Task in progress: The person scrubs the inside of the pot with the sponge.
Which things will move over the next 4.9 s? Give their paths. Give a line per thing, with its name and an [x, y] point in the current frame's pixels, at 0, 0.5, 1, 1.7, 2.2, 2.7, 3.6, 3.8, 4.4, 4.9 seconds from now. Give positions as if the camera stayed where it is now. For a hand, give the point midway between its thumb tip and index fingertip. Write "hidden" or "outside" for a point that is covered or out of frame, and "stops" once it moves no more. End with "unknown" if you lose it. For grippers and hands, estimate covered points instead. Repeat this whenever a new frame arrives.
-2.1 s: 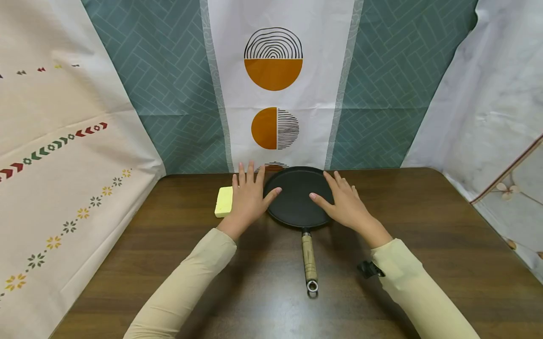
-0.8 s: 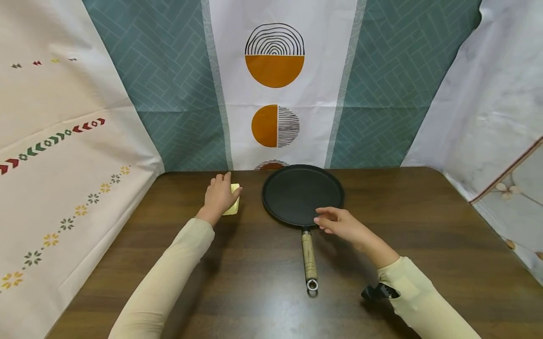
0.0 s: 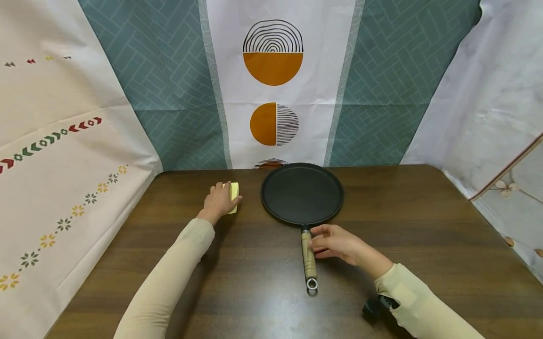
yellow sponge: [231, 197] [232, 197] [235, 196] [247, 188] [271, 184] [291, 186] [296, 197] [298, 198] [304, 200] [311, 202]
left hand: [232, 190] [233, 194] [235, 194] [249, 186] [272, 184] [292, 189] [297, 204] [298, 206] [301, 208] [309, 211]

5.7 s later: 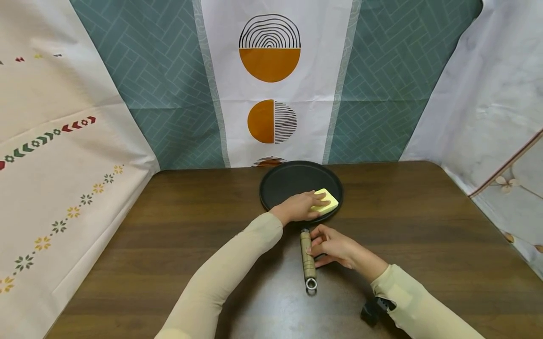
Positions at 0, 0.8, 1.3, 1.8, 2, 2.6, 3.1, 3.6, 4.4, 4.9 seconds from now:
yellow sponge: [323, 202] [327, 197] [329, 191] [328, 185] [327, 183] [322, 178] [313, 174] [304, 174] [290, 174] [285, 176]
left hand: [324, 209] [328, 203] [330, 196] [330, 188] [329, 186] [324, 179] [316, 173] unknown

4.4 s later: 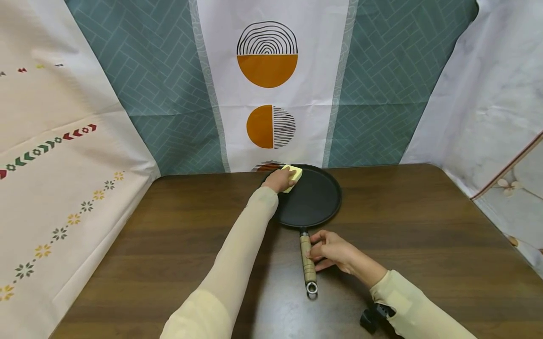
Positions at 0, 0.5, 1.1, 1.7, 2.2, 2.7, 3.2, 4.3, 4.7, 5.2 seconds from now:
yellow sponge: [289, 178] [284, 180] [281, 183] [282, 190] [286, 198] [291, 202] [303, 205] [319, 200] [309, 192] [285, 183]
left hand: [293, 176] [287, 179] [285, 182] [286, 192] [290, 202] [297, 207] [308, 211] [321, 204] [311, 196] [290, 184]

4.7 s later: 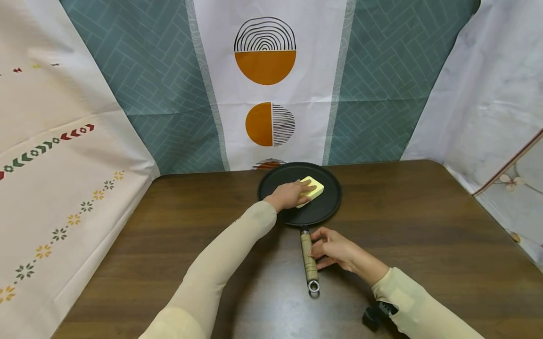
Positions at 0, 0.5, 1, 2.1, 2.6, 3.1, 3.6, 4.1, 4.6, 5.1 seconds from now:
yellow sponge: [309, 190] [285, 182] [291, 179] [323, 184] [326, 190] [326, 198] [318, 207] [312, 208] [299, 197] [289, 187]
left hand: [311, 194] [290, 182] [296, 178] [327, 187] [327, 196] [326, 204] [317, 216] [310, 216] [298, 203] [291, 190]

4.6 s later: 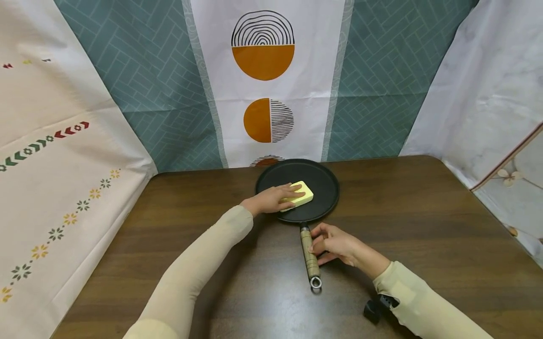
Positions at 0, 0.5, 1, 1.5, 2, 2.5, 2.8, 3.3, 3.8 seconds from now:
yellow sponge: [299, 194] [288, 184] [281, 180] [267, 172] [233, 176] [218, 186] stops
left hand: [297, 200] [290, 187] [285, 181] [271, 171] [238, 174] [223, 184] [222, 185] [224, 185] [230, 178]
right hand: [307, 244] [308, 244] [307, 244] [307, 244] [306, 244] [306, 244] [306, 244] [304, 244] [308, 232]

